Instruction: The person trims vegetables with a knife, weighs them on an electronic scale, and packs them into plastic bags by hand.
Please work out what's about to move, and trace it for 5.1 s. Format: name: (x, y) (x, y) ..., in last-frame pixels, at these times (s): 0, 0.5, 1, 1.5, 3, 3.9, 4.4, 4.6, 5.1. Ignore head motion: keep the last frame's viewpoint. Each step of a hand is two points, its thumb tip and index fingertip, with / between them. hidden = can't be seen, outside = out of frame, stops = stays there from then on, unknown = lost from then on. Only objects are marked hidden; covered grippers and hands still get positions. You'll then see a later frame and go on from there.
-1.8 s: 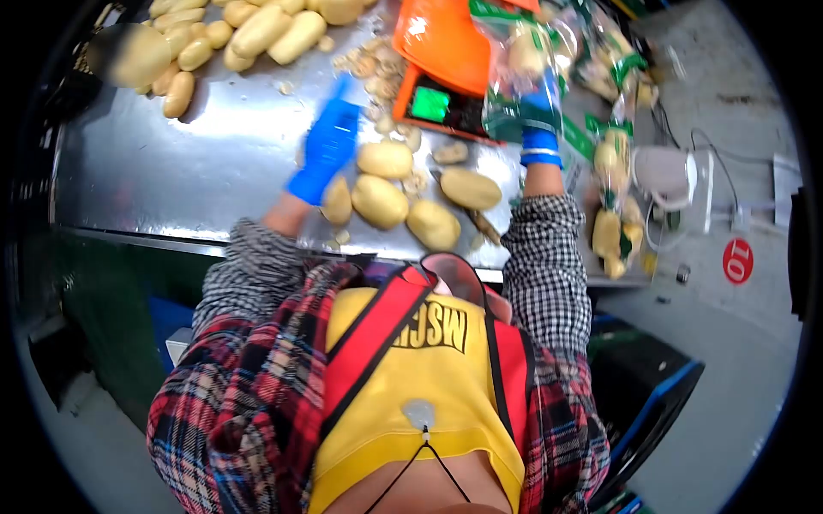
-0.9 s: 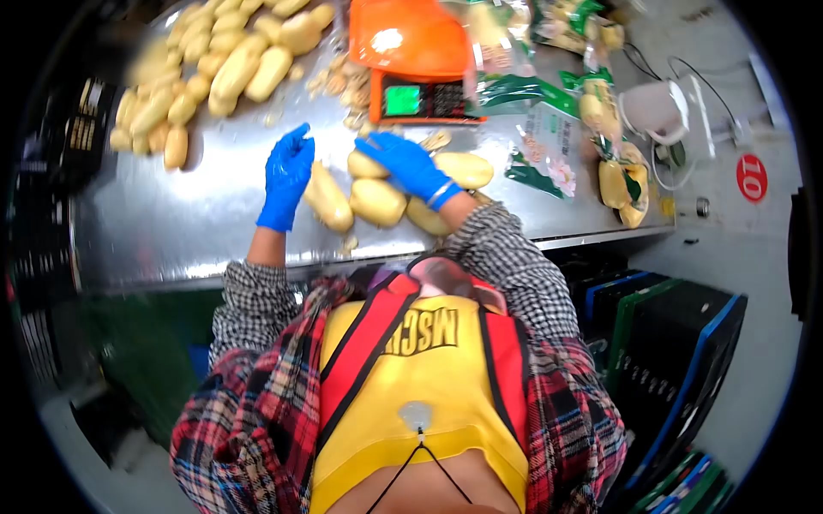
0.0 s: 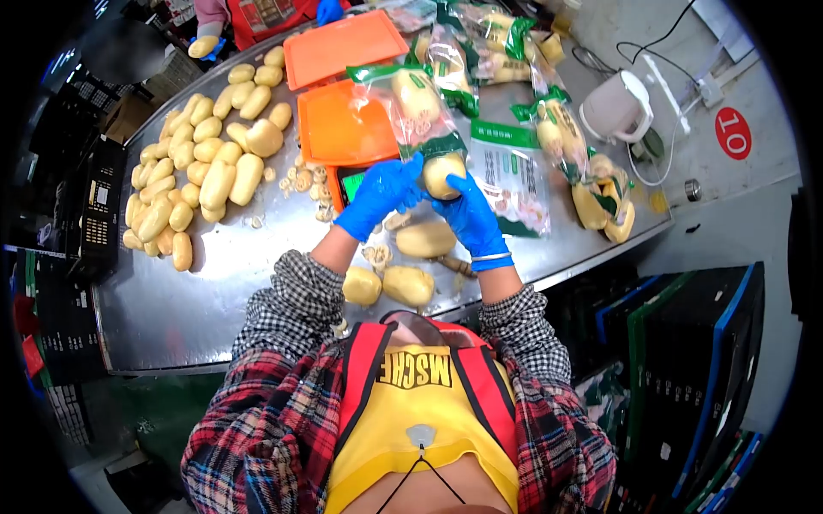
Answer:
clear plastic bag with green print: (414, 113) (383, 121) (384, 128) (401, 121) hidden hidden hidden hidden hidden
short peeled lotus root: (414, 94) (394, 90) (398, 93) hidden hidden hidden hidden hidden hidden
short peeled lotus root: (444, 175) (375, 130) (354, 112) (365, 130) hidden hidden hidden hidden hidden
oblong peeled lotus root: (426, 238) (426, 238) (426, 238) (426, 238) (426, 238) (340, 235) (320, 223) (325, 223) (412, 227)
left hand: (420, 160)/(417, 188) (375, 185)/(383, 203) (380, 196)/(390, 224) (398, 147)/(415, 165) (262, 272)/(257, 266) (298, 249)/(284, 216) (318, 247)/(293, 217) (326, 247)/(301, 222) (319, 252)/(308, 240)
right hand: (453, 175)/(441, 164) (378, 165)/(377, 150) (376, 145)/(371, 133) (493, 267)/(502, 247) (459, 208)/(455, 173) (342, 215)/(341, 225) (327, 237)/(339, 200) (333, 233)/(346, 206) (417, 204)/(370, 211)

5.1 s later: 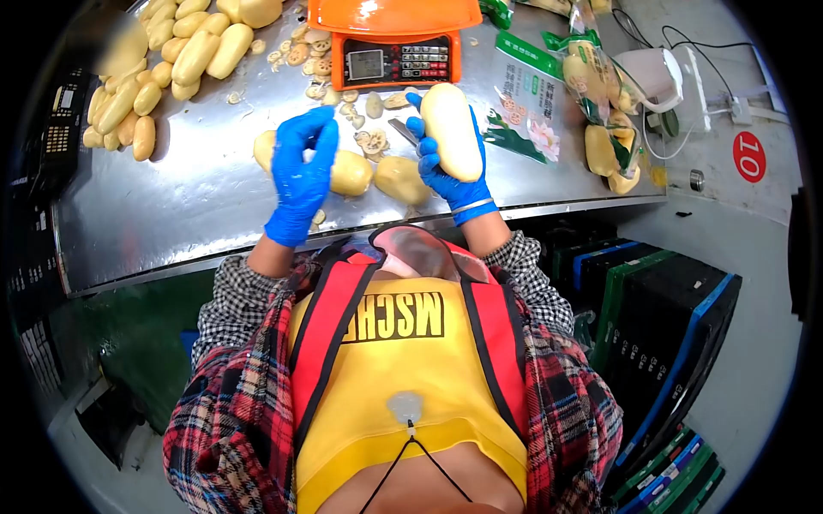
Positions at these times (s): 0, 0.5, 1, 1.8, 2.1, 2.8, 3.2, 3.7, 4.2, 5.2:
clear plastic bag with green print: (525, 98) (525, 98) (525, 98) (525, 98) (525, 98) (525, 98) (525, 98) (522, 94) (508, 85) (534, 28)
oblong peeled lotus root: (451, 131) (451, 116) (443, 112) (451, 108) stops
plump peeled lotus root: (347, 172) (347, 172) (347, 172) (325, 160) (367, 145) (516, 134) (599, 188) (598, 189) (577, 166) (481, 40)
left hand: (337, 134)/(327, 117) (284, 140)/(275, 128) (260, 177)/(234, 166) (286, 159)/(256, 135) (334, 149)/(307, 100) (487, 122)/(508, 155) (562, 165)/(551, 164) (512, 152)/(519, 135) (512, 136)/(507, 133) (573, 121)/(568, 115)
right hand: (468, 107)/(412, 100) (469, 103)/(426, 97) (443, 106)/(454, 107) (330, 185)/(325, 133) (388, 115)/(357, 141) (509, 155)/(531, 121) (623, 211)/(601, 165) (597, 195)/(604, 173) (577, 172)/(583, 157) (521, 113)/(515, 105)

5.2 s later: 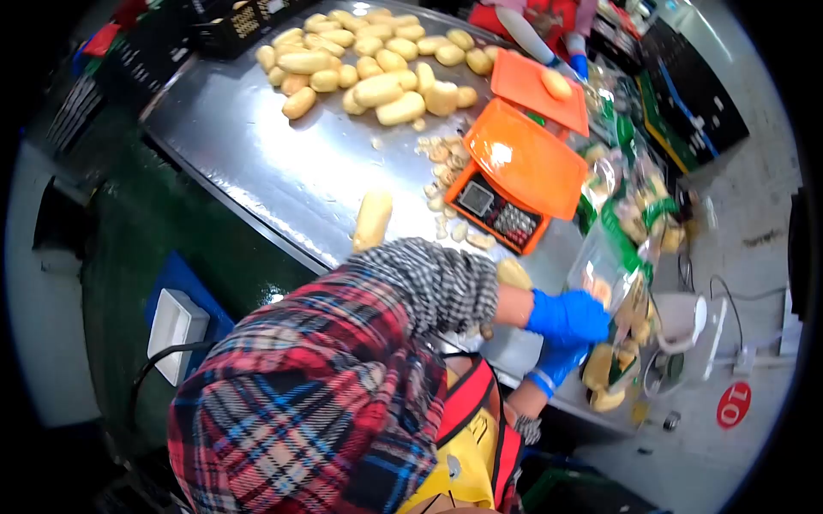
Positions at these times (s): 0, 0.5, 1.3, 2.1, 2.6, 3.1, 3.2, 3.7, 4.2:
clear plastic bag with green print: (607, 263) (558, 173) (525, 195) (538, 158) (530, 141) (534, 139) (538, 145) (531, 156) (535, 163)
plump peeled lotus root: (567, 256) (550, 184) hidden (545, 144) hidden hidden hidden (518, 136) (521, 133)
plump peeled lotus root: (455, 299) (455, 299) (455, 299) (517, 212) (532, 142) (538, 134) (541, 139) stops
left hand: (588, 336)/(587, 330) (509, 203)/(523, 158) (502, 192)/(496, 143) (503, 188)/(517, 146) (498, 186)/(500, 141) (518, 196)/(531, 143) (524, 201)/(540, 148) (503, 210)/(524, 162) (456, 260)/(469, 231)
right hand: (563, 316)/(563, 309) (541, 195)/(545, 188) (490, 221)/(502, 203) (527, 216)/(525, 205) (513, 170)/(522, 158) (528, 181)/(537, 175) (533, 188)/(539, 182) (522, 157)/(535, 163) (530, 230)/(535, 225)

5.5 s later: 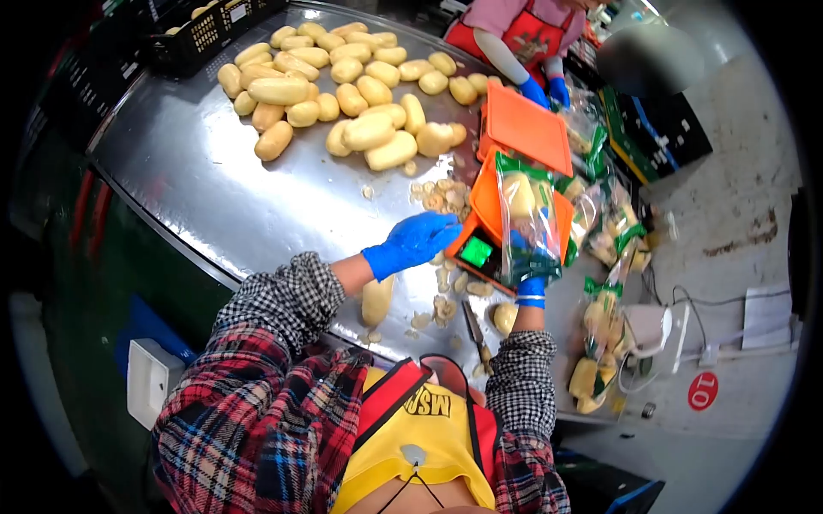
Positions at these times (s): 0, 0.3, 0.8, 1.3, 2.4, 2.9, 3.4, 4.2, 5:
clear plastic bag with green print: (527, 218) (530, 227) (537, 228) (545, 229) (545, 229) (545, 229) (545, 229) (549, 223) (520, 221)
plump peeled lotus root: (518, 195) (521, 201) (535, 202) (550, 204) (550, 204) (550, 204) (550, 204) (561, 203) (541, 189)
plump peeled lotus root: (543, 208) (539, 242) (529, 304) (513, 371) (406, 321) stops
plump tan lotus root: (351, 99) (351, 99) (351, 99) (322, 85) (392, 230) (377, 217) (413, 258) (559, 285) (511, 189)
left hand: (457, 240)/(457, 224) (523, 184)/(521, 150) (541, 200)/(535, 157) (364, 80)/(353, 52) (387, 187)/(404, 201) (344, 159)/(394, 194) (412, 215)/(412, 237) (545, 270)/(533, 292) (479, 297)/(462, 334)
right hand: (525, 237)/(528, 226) (527, 223)/(533, 212) (530, 234)/(538, 224) (514, 397)/(515, 381) (397, 289)/(437, 240) (363, 238)/(400, 184) (405, 286)/(449, 242) (553, 289)/(564, 273) (518, 293)/(531, 274)

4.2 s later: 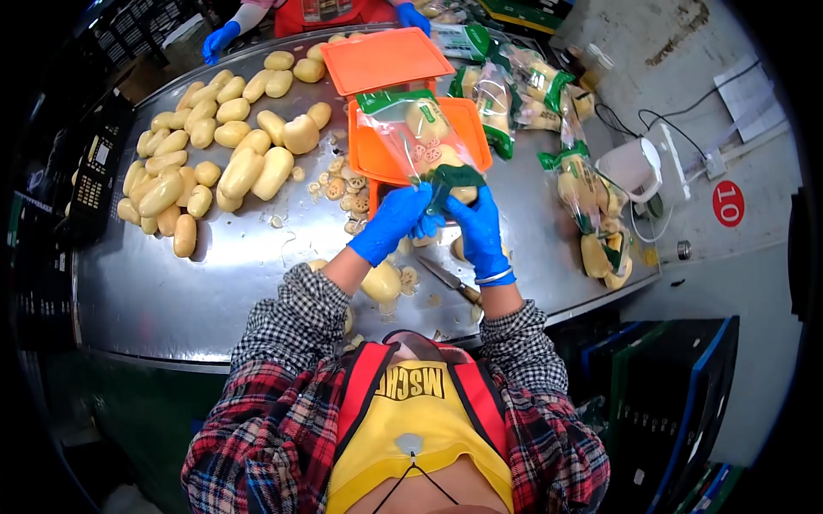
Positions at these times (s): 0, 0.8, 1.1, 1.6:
clear plastic bag with green print: (422, 144) (397, 159) (389, 160) (481, 155)
plump peeled lotus root: (426, 120) (398, 124) (390, 126) hidden
plump tan lotus root: (460, 188) (373, 142) (368, 144) hidden
left hand: (431, 187)/(437, 208) (393, 239)/(407, 270) (395, 231)/(415, 262) (482, 162)/(496, 189)
right hand: (448, 198)/(457, 176) (433, 214)/(432, 193) (487, 321)/(488, 309) (502, 372)/(511, 357)

